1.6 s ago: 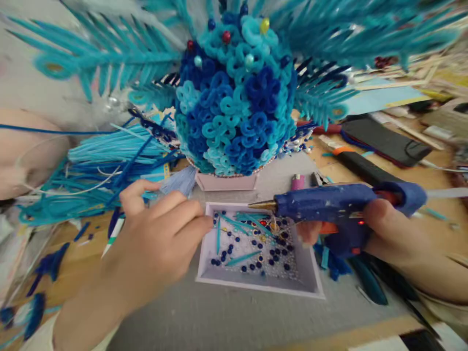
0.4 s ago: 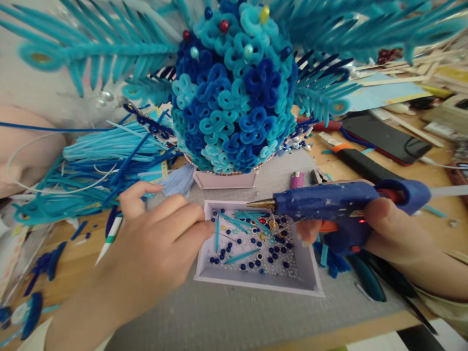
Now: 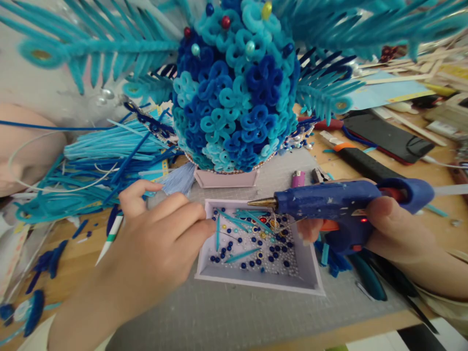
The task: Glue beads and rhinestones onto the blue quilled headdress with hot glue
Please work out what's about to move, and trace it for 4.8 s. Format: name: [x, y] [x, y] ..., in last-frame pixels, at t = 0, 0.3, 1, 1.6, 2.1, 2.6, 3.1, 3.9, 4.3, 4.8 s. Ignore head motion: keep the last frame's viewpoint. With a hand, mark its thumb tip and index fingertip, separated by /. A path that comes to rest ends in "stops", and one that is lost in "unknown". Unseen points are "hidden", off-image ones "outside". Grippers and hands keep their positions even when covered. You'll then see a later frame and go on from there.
blue hot glue gun: [350, 203] [350, 203] [349, 203] [349, 202] [349, 203] [349, 203] [364, 192] [389, 188] [380, 188] [396, 190]
thin metal wire: [227, 234] [228, 235] [229, 230] [210, 243] [213, 247] [215, 236] hidden hidden hidden [394, 289]
left hand: [199, 224]/[210, 234] [199, 224]/[210, 236] [200, 223]/[211, 233] [179, 233]/[196, 245] [185, 239]/[197, 250] [188, 233]/[198, 241] unknown
right hand: [385, 206]/[316, 242] [383, 206]/[312, 237] [384, 204]/[315, 239] [379, 203]/[315, 239] [385, 204]/[319, 240] [377, 203]/[310, 234] [397, 179]/[338, 236] [409, 175]/[333, 211] [357, 233]/[334, 220] [362, 250]/[325, 229]

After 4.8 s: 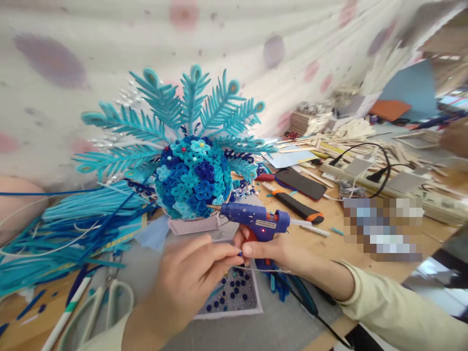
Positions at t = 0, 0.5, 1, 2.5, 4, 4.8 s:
blue hot glue gun: [260, 220] [261, 215] [260, 211] [259, 213] [278, 214] [218, 172]
thin metal wire: [252, 269] [225, 255] [222, 250] [225, 252] [161, 196] [76, 180]
dark blue bead: [240, 254] [242, 240] [246, 234] [244, 236] hidden hidden
left hand: [239, 251]/[237, 256] [217, 259]/[218, 255] [196, 258]/[196, 269] [201, 260]/[198, 270] [82, 233]/[150, 206] [20, 186]/[68, 180]
right hand: [241, 252]/[242, 249] [242, 240]/[246, 233] [246, 235]/[251, 226] [245, 236]/[249, 227] [260, 227]/[252, 233] [187, 168]/[226, 201]

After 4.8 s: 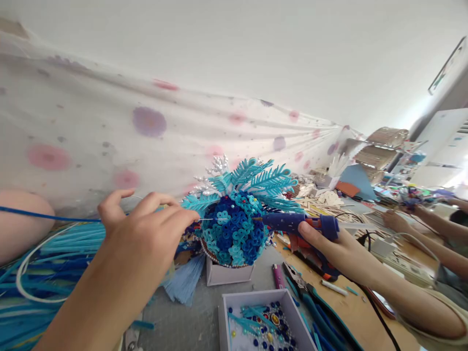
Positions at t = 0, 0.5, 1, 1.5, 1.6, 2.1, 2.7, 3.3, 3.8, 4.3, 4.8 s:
blue hot glue gun: [303, 227] [281, 218] [273, 217] [268, 220] [273, 216] [332, 238] [343, 256] [345, 259] stops
thin metal wire: [211, 219] [204, 212] [206, 219] [207, 224] [210, 224] [237, 212] [240, 215] [244, 215] [243, 215] [237, 216] [238, 216]
left hand: [179, 219]/[196, 218] [174, 212]/[190, 216] [177, 215]/[195, 223] [187, 217]/[202, 225] [193, 217]/[203, 226] [223, 220]/[228, 221] [226, 218]/[231, 220] [224, 219]/[239, 218] [221, 220]/[236, 220] [217, 221]/[230, 220] [216, 219]/[229, 219]
right hand: [294, 223]/[296, 249] [270, 216]/[287, 241] [260, 215]/[282, 236] [256, 220]/[280, 239] [260, 216]/[279, 235] [328, 223]/[305, 246] [338, 244]/[304, 251] [336, 247]/[320, 262] [334, 248]/[322, 268] unknown

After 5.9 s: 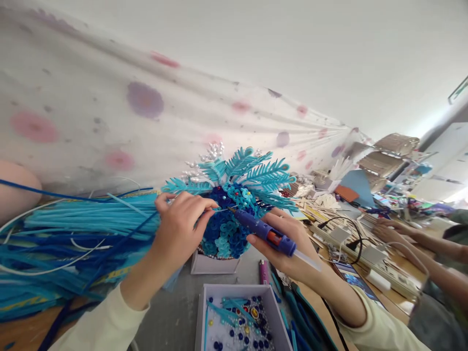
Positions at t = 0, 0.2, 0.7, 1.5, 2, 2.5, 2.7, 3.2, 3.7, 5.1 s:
blue hot glue gun: [267, 234] [266, 236] [263, 236] [269, 233] [267, 233] [266, 233] [269, 231] [269, 232] [315, 253] [316, 315]
thin metal wire: [225, 209] [225, 210] [223, 211] [203, 206] [209, 206] [209, 206] [210, 206] [211, 206] [224, 221] hidden
left hand: [211, 206]/[216, 210] [212, 207]/[216, 212] [210, 207]/[215, 213] [185, 203]/[189, 205] [190, 204]/[194, 212] [191, 205]/[196, 212] [191, 205]/[196, 212] [192, 204]/[196, 213] [203, 219]/[206, 224] [254, 348]/[266, 341]
right hand: [248, 233]/[270, 243] [248, 235]/[267, 245] [247, 235]/[263, 242] [251, 231]/[270, 244] [250, 231]/[270, 245] [251, 231]/[271, 245] [251, 230]/[271, 245] [251, 231]/[272, 245] [315, 253]/[295, 264] [289, 337]/[294, 323]

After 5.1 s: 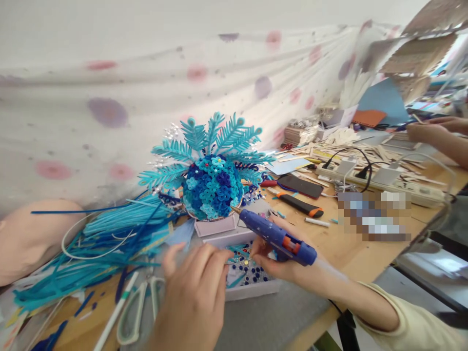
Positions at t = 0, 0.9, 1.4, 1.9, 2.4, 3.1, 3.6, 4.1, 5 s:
blue hot glue gun: [278, 239] [275, 238] [319, 212] [314, 211] [319, 215] [320, 218] [325, 210] [331, 201] [264, 187]
thin metal wire: hidden hidden hidden hidden [225, 256] [240, 264] hidden hidden hidden
left hand: [220, 267]/[232, 262] [233, 281]/[244, 277] [220, 257]/[226, 265] [208, 249]/[210, 248] [208, 264]/[216, 256] [235, 256]/[235, 267] [228, 266]/[231, 272] [192, 196]/[195, 199] [191, 181]/[194, 183]
right hand: [254, 257]/[259, 248] [263, 255]/[267, 246] [288, 217]/[299, 225] [297, 220]/[299, 223] [298, 225]/[306, 227] [300, 230]/[305, 233] unknown

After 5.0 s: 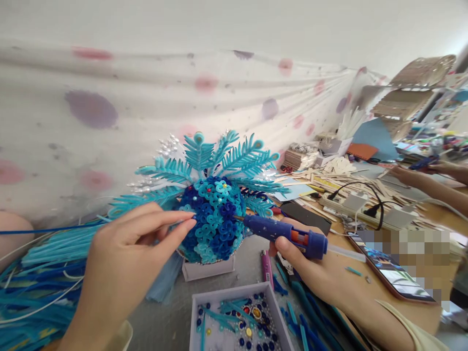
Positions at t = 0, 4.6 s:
blue hot glue gun: [288, 236] [323, 245]
left hand: [188, 218]/[191, 220] [159, 262]/[165, 246]
right hand: [270, 236]/[276, 255] [310, 239]/[288, 247]

